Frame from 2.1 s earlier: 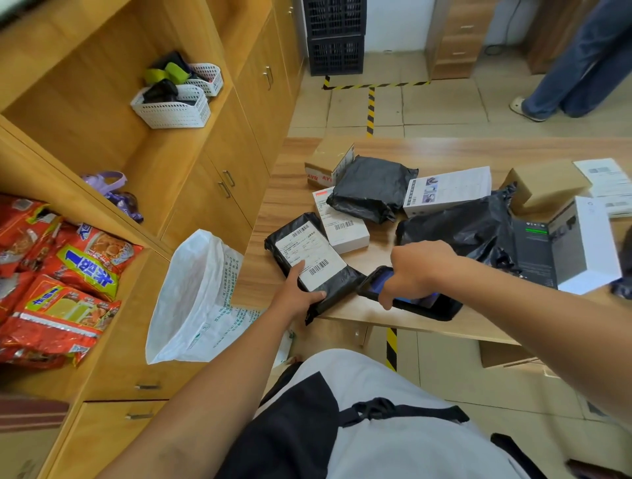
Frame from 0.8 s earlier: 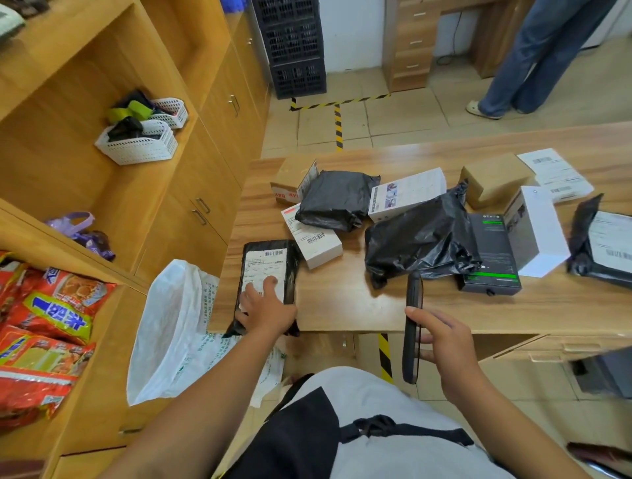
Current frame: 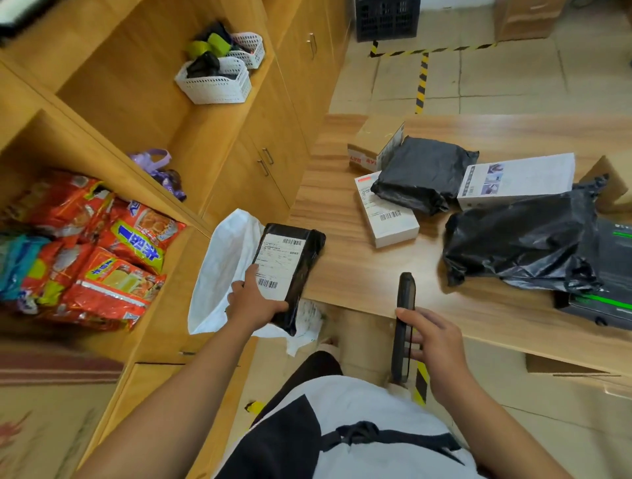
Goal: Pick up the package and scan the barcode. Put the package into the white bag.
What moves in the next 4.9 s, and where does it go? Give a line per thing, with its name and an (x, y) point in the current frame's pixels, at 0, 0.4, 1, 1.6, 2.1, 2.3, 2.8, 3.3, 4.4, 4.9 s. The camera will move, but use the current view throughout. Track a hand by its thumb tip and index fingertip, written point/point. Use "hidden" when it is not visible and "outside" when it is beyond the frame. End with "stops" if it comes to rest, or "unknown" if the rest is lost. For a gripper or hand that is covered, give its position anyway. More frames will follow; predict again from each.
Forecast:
black handheld barcode scanner: (403, 329) (350, 307) (330, 272) (327, 278) (321, 275) (317, 273) (311, 277) (300, 277) (305, 273) (299, 271)
small black plastic package with label: (284, 273) (217, 287) (223, 276) (266, 269) stops
white woven bag: (232, 277) (232, 277) (232, 277) (232, 277) (232, 277) (235, 270) (238, 274) (242, 272) (256, 248) (255, 242)
left hand: (290, 306)/(257, 267) (223, 308)/(192, 285) (225, 286)/(201, 268) (251, 272)/(241, 255) (262, 292)/(267, 293) (260, 290)/(245, 288) (246, 306)/(218, 301) (216, 305)/(197, 309) (200, 262)/(205, 261) (250, 295)/(247, 276)
right hand: (396, 312)/(392, 311) (345, 295)/(341, 291) (325, 260)/(328, 256) (322, 267)/(331, 261) (315, 265)/(326, 259) (311, 262)/(322, 258) (305, 267)/(313, 261) (295, 271)/(301, 261) (290, 258)/(322, 258) (282, 256)/(316, 255)

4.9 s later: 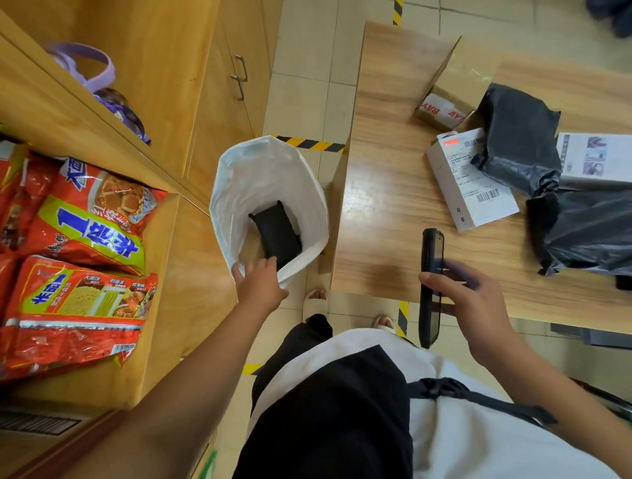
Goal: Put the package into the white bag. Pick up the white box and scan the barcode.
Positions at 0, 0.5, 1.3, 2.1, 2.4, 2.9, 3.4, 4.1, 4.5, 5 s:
black handheld barcode scanner: (431, 289) (444, 292) (570, 320) outside (625, 341) (591, 339) outside outside outside outside
small white box with red mark and label: (472, 180) (472, 180) (468, 184) (450, 170) (431, 204) (442, 271) (454, 274) (459, 278) (461, 280) (459, 260)
left hand: (288, 287)/(275, 261) (277, 303)/(287, 294) (484, 213)/(446, 172) (491, 216)/(446, 174) (467, 256)/(422, 210) (482, 316)/(442, 286) (466, 297)/(472, 273) (470, 299)/(476, 269) (472, 298)/(478, 261) (493, 309)/(469, 248)
right hand: (425, 279)/(429, 257) (439, 280)/(437, 263) (576, 302)/(572, 291) outside outside/(610, 312) (590, 327)/(579, 315) outside/(622, 350) outside outside outside

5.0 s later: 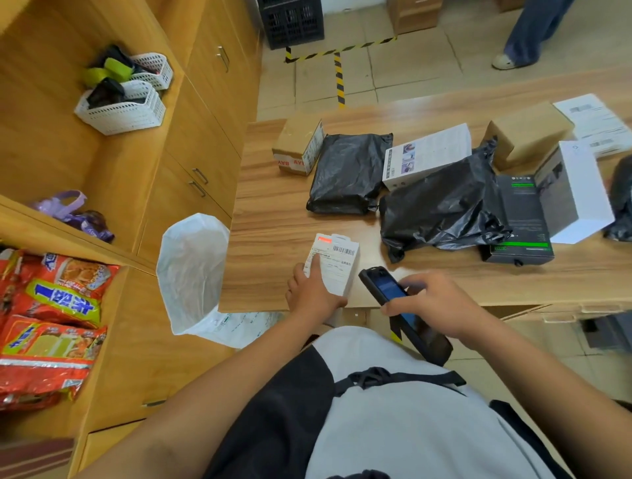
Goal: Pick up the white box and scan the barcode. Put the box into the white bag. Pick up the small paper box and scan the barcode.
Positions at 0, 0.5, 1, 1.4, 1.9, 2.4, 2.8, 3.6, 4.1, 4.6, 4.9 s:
black handheld barcode scanner: (406, 315) (340, 271) (294, 256) (287, 266) (298, 279) (365, 283) (385, 263) (335, 230) (333, 243) (345, 249) (333, 245)
small white box with red mark and label: (331, 268) (241, 253) (176, 258) (185, 264) hidden hidden hidden hidden hidden hidden hidden
small brown cardboard box with label: (298, 145) (298, 145) (298, 145) (298, 145) (298, 145) (300, 140) (292, 149) (278, 261) (280, 255) (301, 236) (318, 241)
left hand: (347, 300)/(313, 253) (247, 272)/(218, 238) (190, 266)/(161, 248) (192, 257)/(165, 248) (245, 206)/(243, 196) (307, 155)/(285, 136) (297, 155)/(276, 145) (247, 246)/(254, 233) (256, 243)/(246, 240) (279, 221)/(280, 205) (300, 227)/(298, 208)
right hand: (378, 310)/(382, 293) (326, 261)/(334, 242) (280, 243)/(298, 232) (274, 254)/(292, 244) (282, 263)/(308, 253) (360, 270)/(368, 263) (378, 247)/(386, 244) (319, 215)/(341, 201) (314, 225)/(344, 215) (328, 232)/(357, 223) (306, 237)/(325, 228)

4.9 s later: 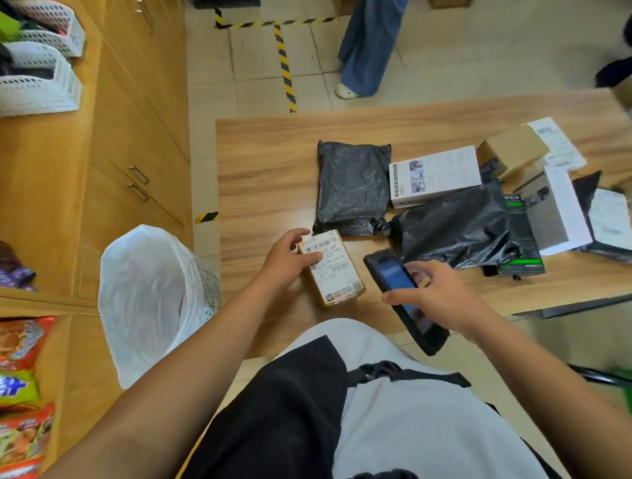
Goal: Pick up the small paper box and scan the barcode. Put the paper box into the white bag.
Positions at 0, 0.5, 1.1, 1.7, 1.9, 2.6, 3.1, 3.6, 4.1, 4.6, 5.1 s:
black handheld barcode scanner: (406, 302) (421, 308) (427, 309) (443, 307) (446, 306) (441, 304) (385, 303) (336, 320) (332, 343) (397, 338) (480, 335)
small brown cardboard box with label: (331, 268) (332, 270) (334, 269) (338, 270) (338, 269) (355, 267) (277, 277) (133, 296) hidden hidden hidden
left hand: (319, 258)/(311, 235) (334, 258)/(315, 235) (333, 259)/(314, 232) (332, 260)/(309, 234) (332, 260)/(310, 226) (370, 293)/(336, 238) (278, 290)/(236, 247) (155, 304)/(107, 283) (170, 278)/(169, 279) (294, 246)/(295, 248) (354, 229)/(349, 207)
right hand: (374, 295)/(386, 278) (387, 310)/(415, 292) (394, 314)/(421, 297) (413, 308)/(438, 296) (420, 300)/(427, 293) (424, 287)/(425, 280) (370, 295)/(366, 290) (319, 309)/(316, 301) (320, 329)/(318, 316) (384, 326)/(383, 321) (473, 318)/(464, 308)

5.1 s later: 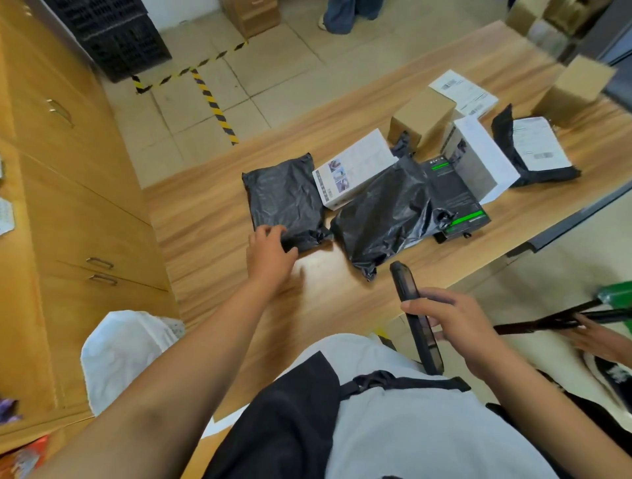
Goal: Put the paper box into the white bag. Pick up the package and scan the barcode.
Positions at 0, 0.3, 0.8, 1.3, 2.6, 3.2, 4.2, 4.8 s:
black handheld barcode scanner: (417, 318) (445, 299) (444, 277) (392, 288) (422, 269) (412, 276) (429, 274) (426, 272)
dark gray plastic package with label: (286, 202) (285, 205) (282, 211) (241, 304) (278, 283) (298, 278) stops
left hand: (295, 248)/(283, 229) (311, 227)/(309, 226) (274, 230)/(272, 229) (255, 357)/(250, 348) (269, 296)/(253, 272) (308, 307)/(281, 271) (295, 315)/(287, 266) (320, 295)/(280, 275)
right hand: (402, 305)/(398, 296) (432, 287)/(425, 279) (427, 268)/(421, 261) (373, 285)/(370, 277) (402, 270)/(399, 251) (394, 282)/(384, 256) (401, 292)/(419, 270) (407, 269)/(397, 262)

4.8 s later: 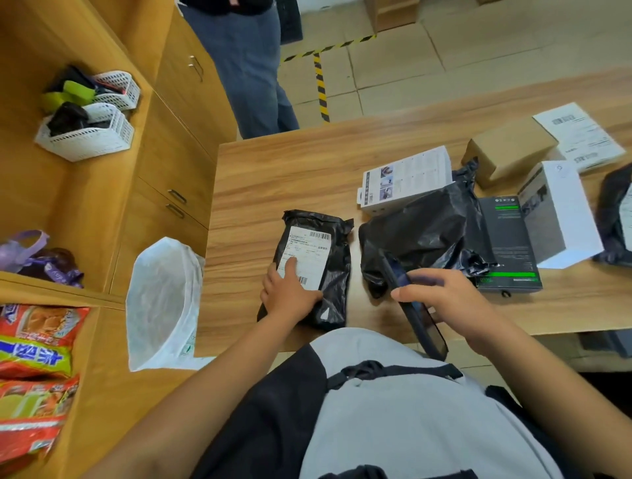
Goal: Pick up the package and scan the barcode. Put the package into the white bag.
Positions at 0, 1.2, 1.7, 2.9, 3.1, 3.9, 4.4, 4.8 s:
black handheld barcode scanner: (413, 306) (273, 288) (237, 299) (370, 333) (427, 341) (504, 327) (449, 298) (417, 290)
dark gray plastic package with label: (309, 269) (140, 284) (135, 289) hidden hidden hidden hidden hidden
long black plastic package with label: (415, 237) (415, 237) (415, 237) (415, 237) (424, 240) (405, 214) (318, 227) (326, 272)
left hand: (321, 291)/(293, 257) (158, 303)/(117, 288) (150, 301)/(116, 294) (344, 250)/(352, 246) (406, 245)/(416, 231) (419, 202)/(422, 200) (271, 230)/(270, 228) (314, 337)/(314, 331)
right hand: (392, 294)/(388, 284) (256, 279)/(263, 265) (209, 298)/(245, 273) (360, 311)/(375, 300) (418, 318)/(426, 313) (493, 309)/(492, 292) (426, 285)/(435, 270) (398, 279)/(400, 258)

